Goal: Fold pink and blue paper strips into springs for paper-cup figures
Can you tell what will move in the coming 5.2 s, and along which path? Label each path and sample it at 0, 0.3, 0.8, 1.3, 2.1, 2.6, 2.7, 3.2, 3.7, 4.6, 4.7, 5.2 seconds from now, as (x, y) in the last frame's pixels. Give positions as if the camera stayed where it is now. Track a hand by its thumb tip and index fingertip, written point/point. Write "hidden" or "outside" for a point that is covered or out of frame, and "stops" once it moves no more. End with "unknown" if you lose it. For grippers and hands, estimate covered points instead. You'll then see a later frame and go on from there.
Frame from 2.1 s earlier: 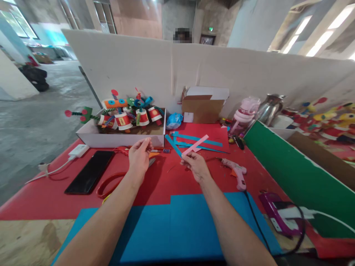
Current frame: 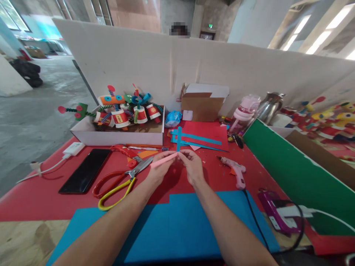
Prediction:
left hand: (180, 157)/(178, 154) (176, 153)/(174, 155) (176, 154)/(174, 156) (175, 151)/(173, 154) (177, 153)/(174, 156) (178, 154)/(176, 158) (178, 154)/(175, 156) (176, 155)/(174, 154) (177, 153)/(173, 156) (177, 153)/(173, 156) (176, 152)/(173, 157) (177, 157)/(176, 157)

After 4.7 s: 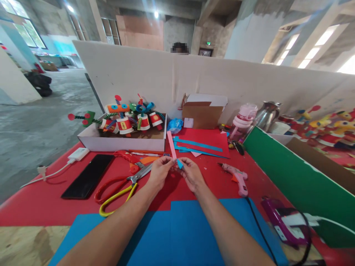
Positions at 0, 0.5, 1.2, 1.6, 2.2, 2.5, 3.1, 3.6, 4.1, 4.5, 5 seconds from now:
left hand: (178, 158)/(174, 162) (178, 162)/(178, 162) (178, 159)/(175, 161) (179, 161)/(176, 162) (179, 161)/(176, 163) (180, 161)/(176, 160) (178, 160)/(176, 162) (178, 159)/(174, 162) (180, 162)/(176, 161) (170, 152)/(167, 154) (181, 161)/(179, 164)

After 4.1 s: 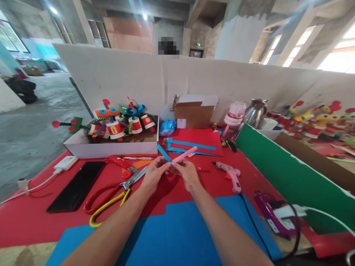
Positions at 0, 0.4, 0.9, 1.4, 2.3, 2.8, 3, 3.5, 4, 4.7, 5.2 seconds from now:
left hand: (173, 163)/(170, 162) (162, 154)/(160, 157) (174, 162)/(172, 165) (173, 161)/(170, 164) (172, 165)/(169, 164) (173, 163)/(172, 163) (171, 162)/(169, 163) (172, 162)/(170, 164) (171, 161)/(167, 164) (159, 154)/(156, 157) (162, 154)/(161, 156)

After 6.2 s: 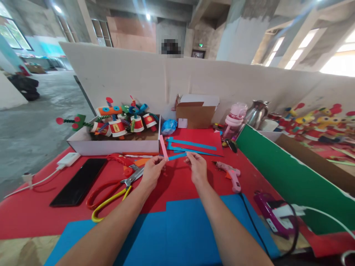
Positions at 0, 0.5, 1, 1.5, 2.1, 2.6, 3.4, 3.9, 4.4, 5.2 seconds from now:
joined pink and blue paper strips: (168, 159) (170, 159) (170, 161) (171, 160) (172, 160) (172, 161) (175, 161) (176, 158) (171, 160) (171, 160)
left hand: (170, 157)/(166, 162) (172, 158)/(170, 162) (174, 163)/(171, 163) (174, 163)/(173, 162) (172, 161)/(171, 163) (172, 160)/(170, 162) (164, 155)/(161, 156) (171, 157)/(170, 158) (173, 160)/(170, 162) (173, 160)/(170, 163)
right hand: (188, 151)/(188, 153) (174, 160)/(173, 161) (172, 160)/(172, 160) (173, 159)/(172, 159) (172, 160)/(172, 161) (170, 161)/(172, 162) (173, 160)/(175, 164) (174, 159)/(177, 159) (172, 160)/(173, 162) (174, 160)/(174, 160)

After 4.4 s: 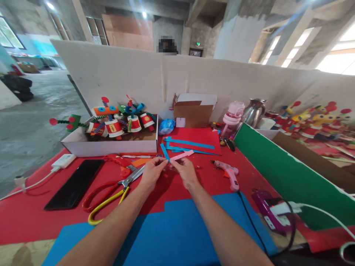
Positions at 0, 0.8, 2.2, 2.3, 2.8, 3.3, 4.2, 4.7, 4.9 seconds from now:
right hand: (170, 160)/(171, 162) (172, 160)/(172, 159) (169, 161)/(171, 161) (169, 160)/(171, 161) (168, 160)/(170, 161) (169, 159)/(171, 163) (167, 161)/(170, 163) (165, 162)/(169, 164) (164, 164)/(168, 165)

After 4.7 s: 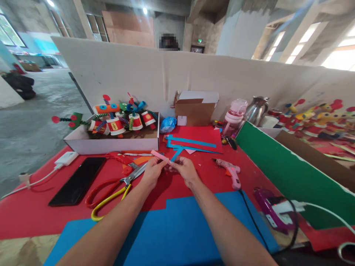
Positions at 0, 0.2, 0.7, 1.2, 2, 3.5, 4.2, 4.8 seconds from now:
right hand: (167, 161)/(171, 162) (166, 162)/(170, 163) (167, 161)/(169, 162) (168, 159)/(169, 160) (171, 158)/(172, 158) (172, 157)/(172, 159) (175, 156)/(175, 158) (172, 158)/(173, 158)

